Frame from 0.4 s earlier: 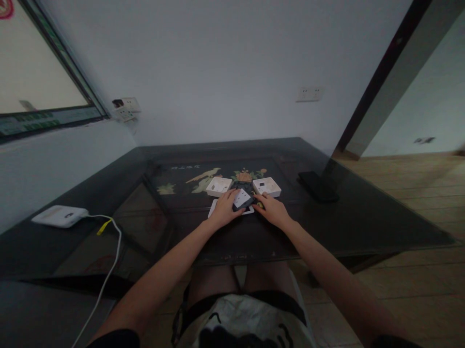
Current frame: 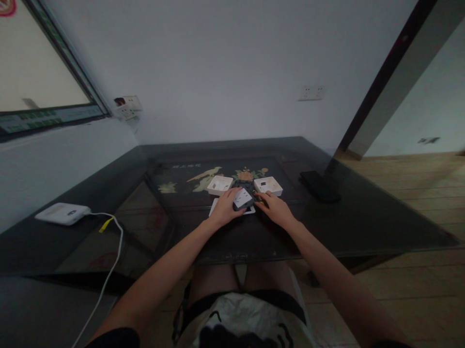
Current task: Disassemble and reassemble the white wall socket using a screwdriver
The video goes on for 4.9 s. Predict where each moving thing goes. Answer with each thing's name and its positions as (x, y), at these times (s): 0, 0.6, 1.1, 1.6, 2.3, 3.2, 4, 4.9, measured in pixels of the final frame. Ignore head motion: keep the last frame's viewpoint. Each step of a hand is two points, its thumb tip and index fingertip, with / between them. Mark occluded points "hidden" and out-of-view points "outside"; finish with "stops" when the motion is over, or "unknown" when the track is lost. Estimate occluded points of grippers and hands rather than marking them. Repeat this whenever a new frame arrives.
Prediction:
white and grey socket module: (243, 200) (251, 194) (256, 192) (261, 188) (262, 188) (262, 189) (266, 188) (249, 213)
white socket back box: (220, 185) (220, 185) (223, 183) (224, 181) (244, 209) (252, 234) (250, 225) (249, 233)
left hand: (244, 210)/(243, 189) (248, 209)/(248, 185) (230, 192)/(216, 175) (225, 200)/(212, 165) (235, 230)/(235, 192) (242, 254)/(247, 213) (243, 244)/(246, 211) (241, 229)/(242, 197)
right hand: (257, 202)/(256, 196) (258, 195)/(260, 190) (264, 191)/(266, 187) (268, 188)/(270, 184) (268, 189)/(270, 185) (269, 188)/(271, 184) (275, 185)/(274, 180) (254, 202)/(248, 199)

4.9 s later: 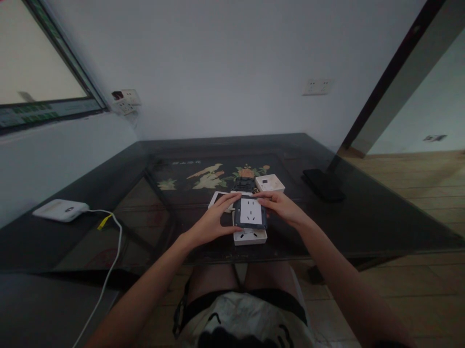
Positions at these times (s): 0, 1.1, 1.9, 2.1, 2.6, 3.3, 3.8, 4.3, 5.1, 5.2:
white and grey socket module: (251, 212) (249, 223) stops
white square faceplate frame: (218, 199) (218, 199) (218, 199) (218, 199) (224, 201) (219, 203) (217, 201) (215, 202) (207, 200) (207, 200)
left hand: (242, 230)/(244, 196) (241, 239)/(240, 211) (241, 239)/(241, 212) (241, 239)/(241, 212) (232, 204)/(235, 195) (231, 204)/(230, 194) (232, 203)/(227, 194) (223, 196)/(221, 191) (228, 187)/(227, 188) (228, 187)/(228, 188)
right hand: (256, 201)/(249, 198) (260, 238)/(254, 215) (261, 238)/(254, 214) (261, 238)/(254, 215) (255, 198)/(251, 187) (239, 179)/(237, 174) (237, 185)/(232, 183) (233, 186)/(233, 186) (230, 188)/(227, 185) (230, 188)/(226, 183)

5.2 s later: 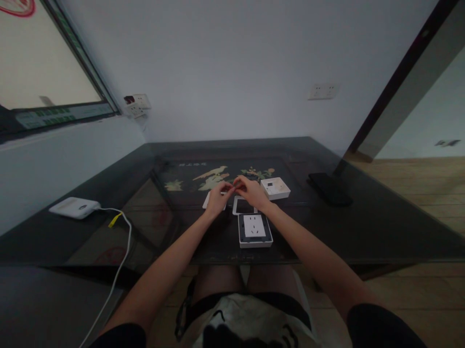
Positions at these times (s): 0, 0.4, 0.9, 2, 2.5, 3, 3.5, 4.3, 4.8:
small metal screw: (233, 188) (252, 194) (266, 216) (263, 221) stops
left hand: (234, 189)/(234, 190) (236, 213)/(239, 206) (254, 240)/(247, 211) (255, 240)/(246, 210) (255, 240)/(247, 210) (255, 238)/(249, 210) stops
right hand: (236, 190)/(232, 184) (255, 196)/(252, 194) (267, 218)/(266, 218) (265, 221)/(262, 222) stops

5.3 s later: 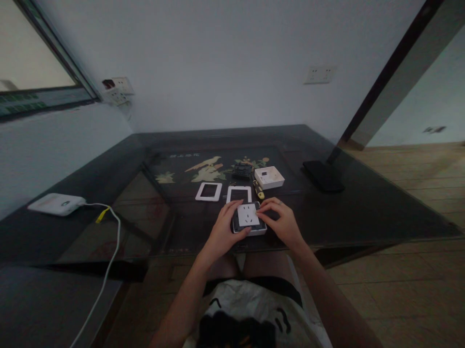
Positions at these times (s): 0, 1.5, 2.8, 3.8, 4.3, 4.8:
yellow and black screwdriver: (259, 191) (257, 191) (292, 197) (270, 183) (267, 184) (266, 183)
right hand: (257, 213)/(258, 214) (256, 197)/(252, 188) (289, 187)/(294, 191) (262, 185)/(262, 175) (264, 189)/(259, 180) (262, 184)/(252, 177)

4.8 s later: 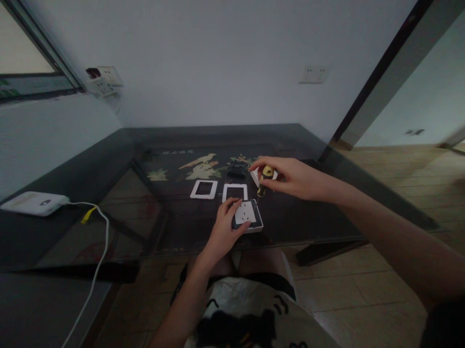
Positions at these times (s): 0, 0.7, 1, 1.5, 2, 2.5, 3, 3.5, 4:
right hand: (261, 182)/(250, 174) (263, 188)/(255, 181) (259, 185)/(258, 176) (257, 184)/(260, 177) (261, 186)/(258, 181) (260, 182)/(254, 176) (261, 183)/(250, 174) (263, 180)/(248, 169) (265, 186)/(245, 170)

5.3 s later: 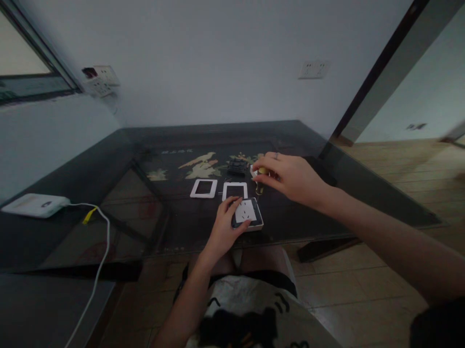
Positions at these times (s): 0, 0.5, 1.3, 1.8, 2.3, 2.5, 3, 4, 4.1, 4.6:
left hand: (247, 220)/(244, 199) (247, 220)/(244, 200) (247, 220)/(244, 200) (245, 222)/(232, 193) (245, 226)/(237, 197) (245, 226)/(238, 196) stops
right hand: (255, 177)/(252, 171) (258, 177)/(248, 171) (253, 180)/(259, 175) (265, 180)/(249, 177) (254, 179)/(260, 173) (260, 176)/(249, 160) (255, 175)/(256, 168) (256, 171)/(248, 173) (253, 170)/(251, 174) (248, 171)/(261, 168)

